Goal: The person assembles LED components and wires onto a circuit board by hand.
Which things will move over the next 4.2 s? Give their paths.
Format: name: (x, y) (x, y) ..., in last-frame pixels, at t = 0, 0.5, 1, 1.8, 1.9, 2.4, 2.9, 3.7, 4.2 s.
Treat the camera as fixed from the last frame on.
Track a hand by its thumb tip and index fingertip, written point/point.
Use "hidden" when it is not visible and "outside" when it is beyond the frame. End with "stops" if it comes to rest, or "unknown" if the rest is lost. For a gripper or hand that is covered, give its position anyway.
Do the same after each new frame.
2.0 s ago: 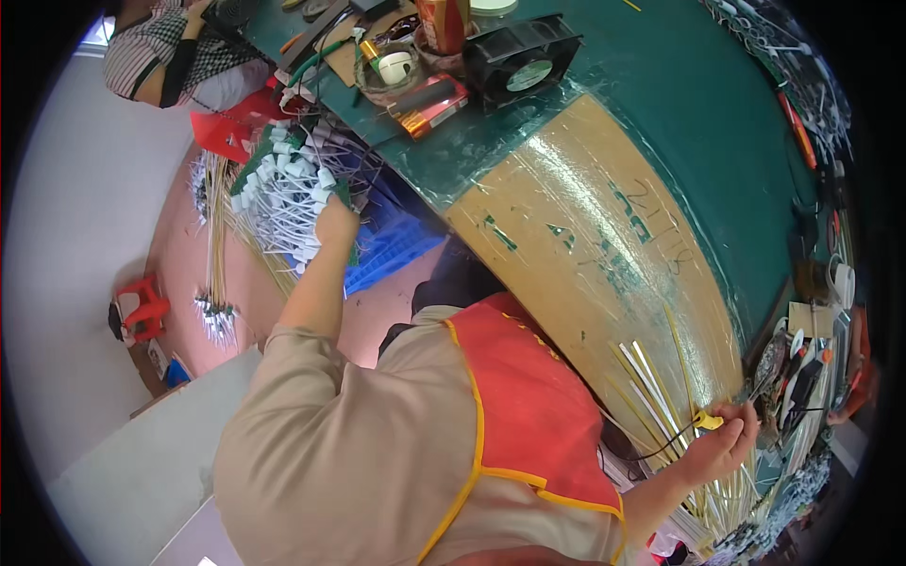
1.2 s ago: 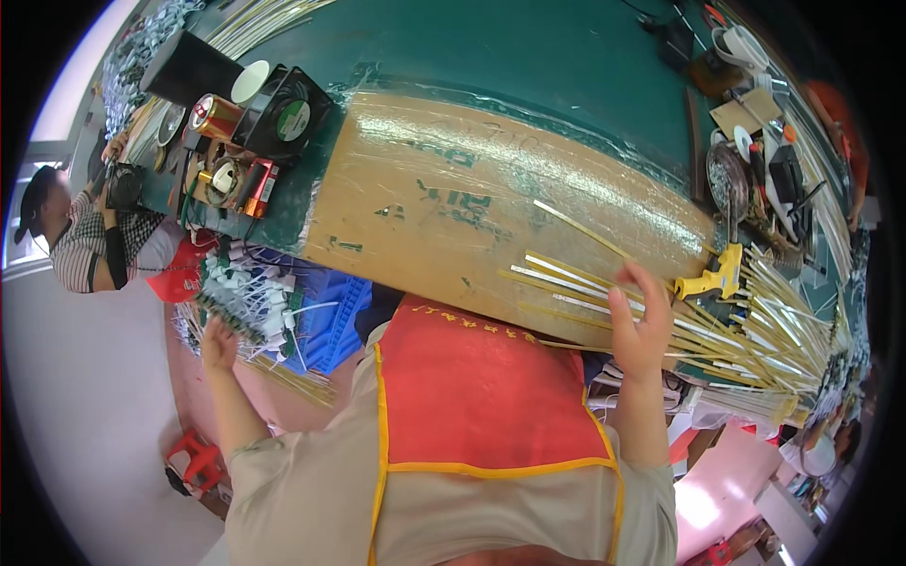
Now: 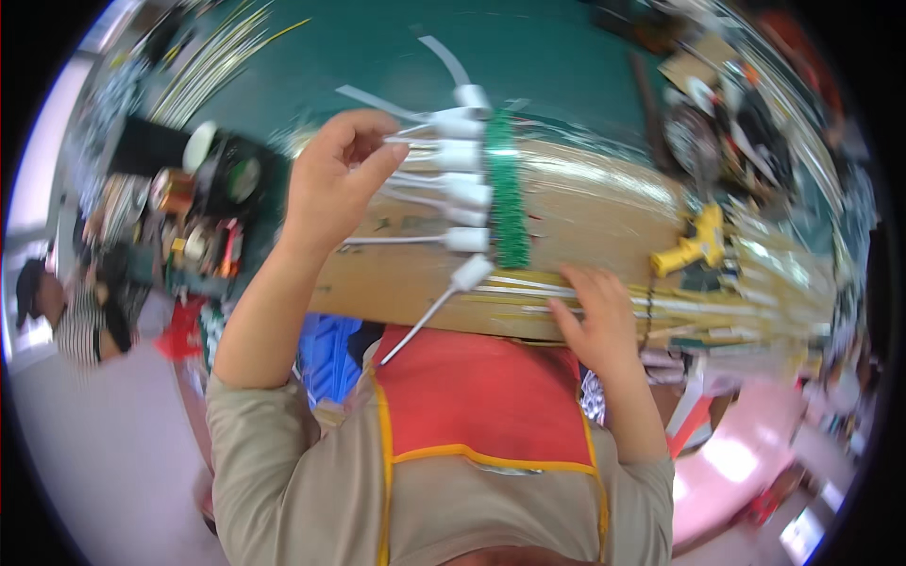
green circuit board strip with white sockets: hidden (285, 351) (285, 351) (281, 336) (275, 344) (183, 415) (473, 173) (518, 167) (518, 167)
left hand: (392, 151)/(388, 132) (195, 347)/(194, 350) (223, 346)/(218, 349) (299, 348)/(284, 347) (288, 358)/(280, 359) (137, 406)/(134, 345) (488, 151)/(460, 131) (280, 343)/(276, 344) (302, 344)/(293, 339)
right hand: (559, 302)/(568, 269) (605, 253)/(607, 226) (617, 246)/(623, 219) (622, 254)/(627, 227) (627, 252)/(631, 226) (595, 282)/(602, 254) (604, 309)/(612, 282) (657, 253)/(661, 228) (656, 267)/(663, 242)

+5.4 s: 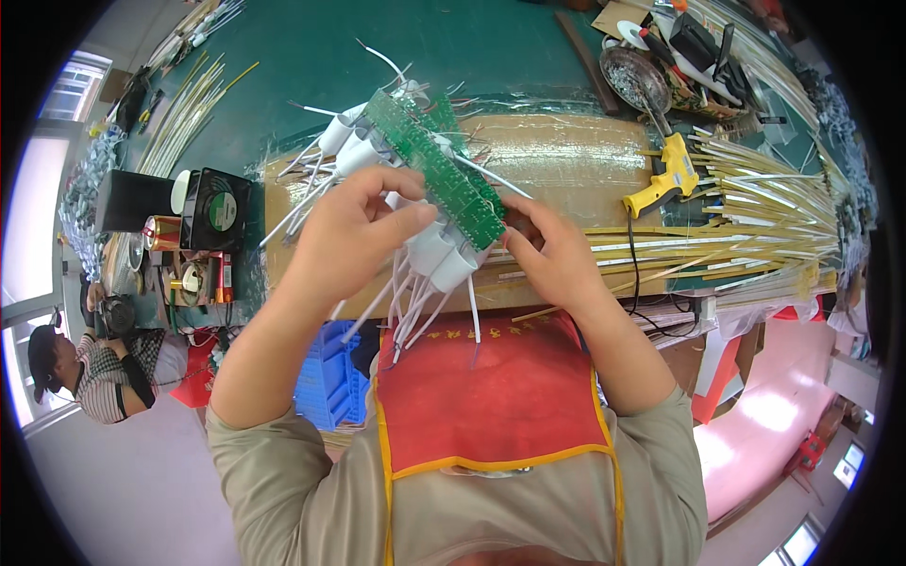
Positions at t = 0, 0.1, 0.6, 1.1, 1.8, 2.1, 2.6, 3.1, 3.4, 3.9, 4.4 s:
green circuit board strip with white sockets: hidden hidden (221, 390) (233, 377) (223, 416) (195, 407) (436, 153) (453, 147) stops
left hand: (419, 215)/(414, 198) (394, 230)/(388, 206) (201, 393)/(198, 397) (228, 393)/(225, 388) (213, 420)/(210, 421) (160, 421)/(154, 422) (430, 137)/(437, 110) (145, 255)/(125, 244) (203, 380)/(201, 385) (235, 357)/(232, 362) (240, 360)/(235, 362)
right hand: (505, 237)/(506, 205) (506, 245)/(505, 214) (598, 194)/(594, 174) (624, 187)/(629, 165) (598, 189)/(604, 167) (547, 224)/(550, 191) (525, 194)/(529, 176) (633, 185)/(625, 173) (673, 170)/(664, 159) (660, 148)/(655, 134) (637, 147)/(631, 137)

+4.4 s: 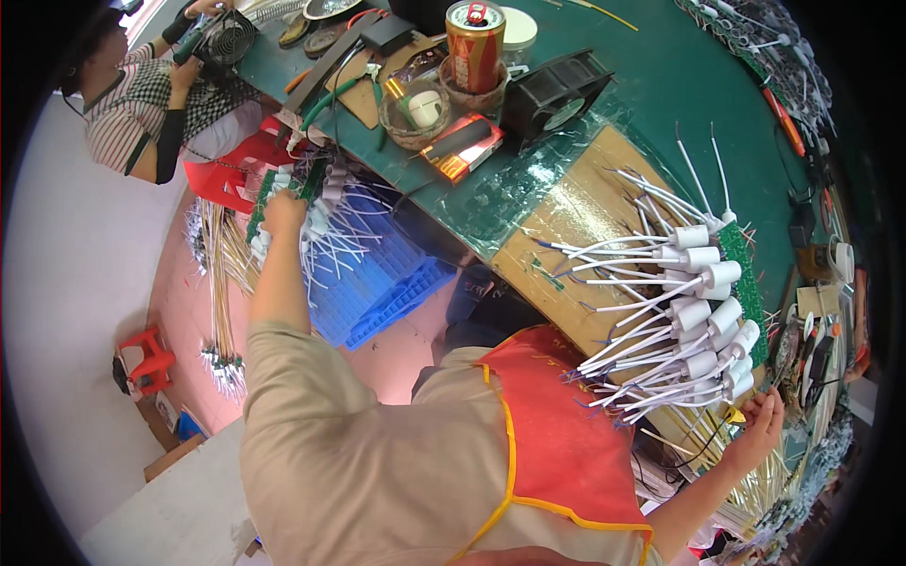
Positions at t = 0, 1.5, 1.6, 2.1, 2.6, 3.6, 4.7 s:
green circuit board strip with white sockets: (304, 198) (734, 295) (739, 308) (739, 308) (739, 308) (739, 308) hidden
green circuit board strip with white sockets: hidden hidden hidden (291, 201) (299, 198) (415, 332) (757, 289)
left hand: (303, 203)/(294, 199) (764, 303)/(791, 275) (696, 235)/(727, 213) (266, 222)/(258, 222) (304, 209)/(291, 200) (218, 365)/(206, 331) (256, 138)/(250, 134)
right hand: (772, 401)/(770, 388) (710, 420)/(730, 402) (724, 420)/(738, 401) (792, 415)/(796, 398) (794, 408)/(797, 393) (743, 429)/(755, 413) (779, 409)/(783, 384)

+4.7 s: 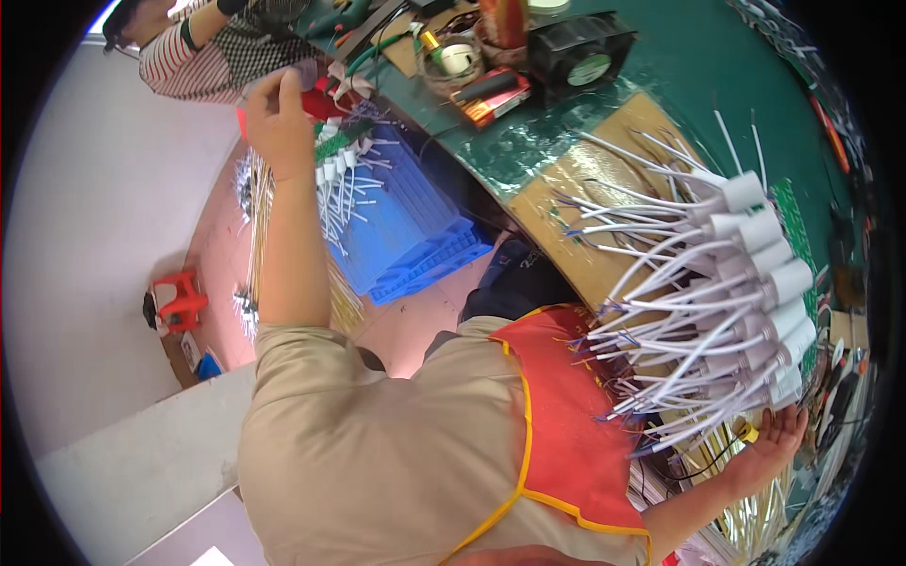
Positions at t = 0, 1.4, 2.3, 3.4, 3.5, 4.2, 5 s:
green circuit board strip with white sockets: (334, 149) (333, 195) (729, 312) (708, 363) (708, 362) (659, 350) (770, 286)
green circuit board strip with white sockets: hidden hidden hidden (315, 156) (316, 157) (280, 149) (814, 217)
left hand: (296, 78)/(291, 76) (262, 226)/(258, 195) outside (308, 172)/(297, 171) (312, 172)/(300, 172) (255, 164)/(254, 152) unknown
right hand: (795, 435)/(803, 410) (789, 454)/(801, 432) (761, 468)/(786, 447) (723, 402)/(744, 388) (723, 403)/(745, 389) (680, 391)/(721, 369) (822, 317)/(837, 295)

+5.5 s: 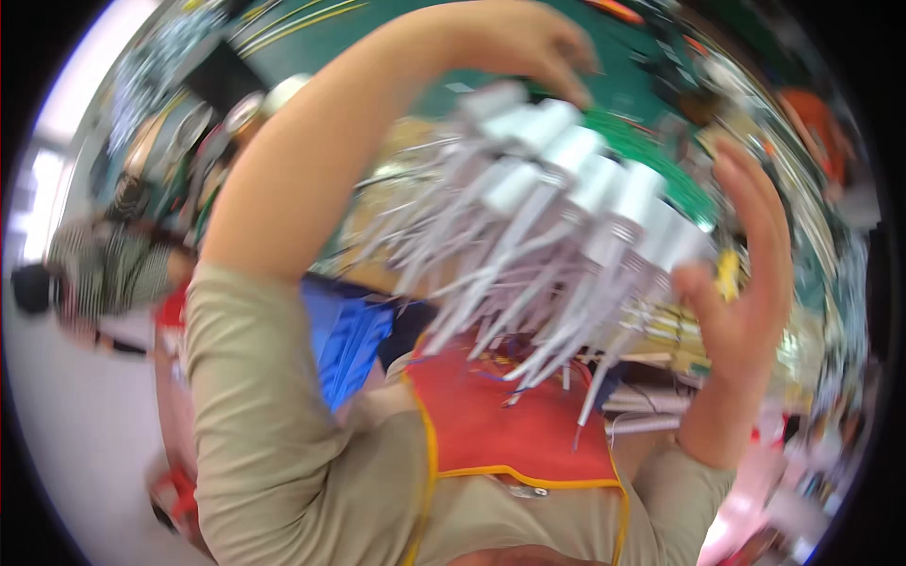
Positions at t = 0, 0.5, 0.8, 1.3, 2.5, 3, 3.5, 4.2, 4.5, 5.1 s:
green circuit board strip with white sockets: (595, 156) (601, 137) stops
green circuit board strip with white sockets: (229, 315) (229, 315) (229, 315) (232, 306) (256, 324) (200, 350) (85, 243) (640, 124) (691, 135) (635, 149)
left hand: (582, 98)/(585, 73) (114, 244)/(107, 247) (226, 326)/(214, 331) (230, 320)/(222, 317) (252, 329)/(252, 326) (199, 357)/(195, 344) (277, 101)/(275, 49) (635, 114)/(661, 93) (683, 173)/(715, 133) (631, 292)/(657, 274)
right hand: (694, 240)/(719, 160) (693, 168)/(681, 139) (684, 188)/(688, 129) (711, 197)/(716, 150) (678, 210)/(707, 155) (593, 280)/(586, 222) (596, 242)/(610, 171) (826, 286)/(826, 266) (778, 142)/(768, 116) (678, 177)/(693, 160)

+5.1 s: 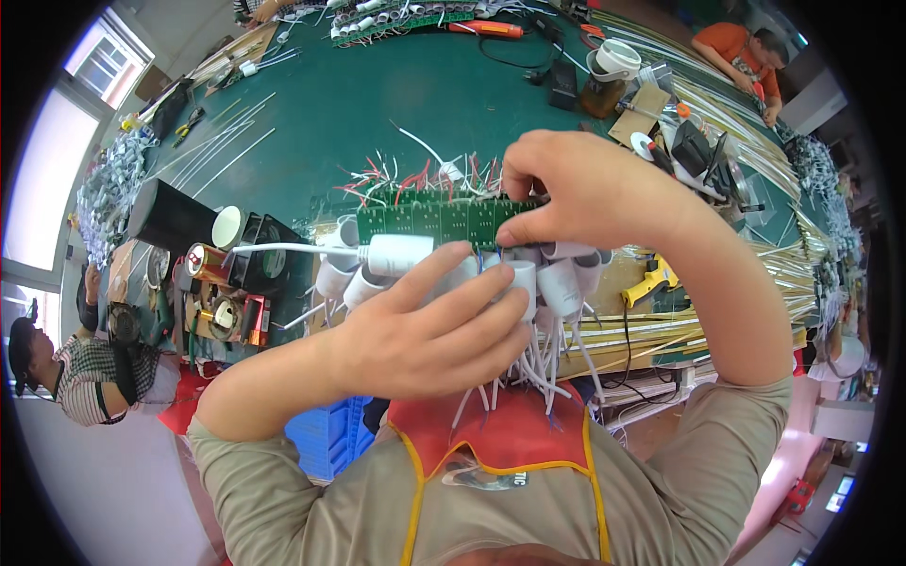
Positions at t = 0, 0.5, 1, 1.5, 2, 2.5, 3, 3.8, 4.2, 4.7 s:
green circuit board strip with white sockets: (453, 238) outside (316, 37) (409, 120) (401, 100) (487, 145) (467, 157) (457, 169) (463, 176) (454, 186)

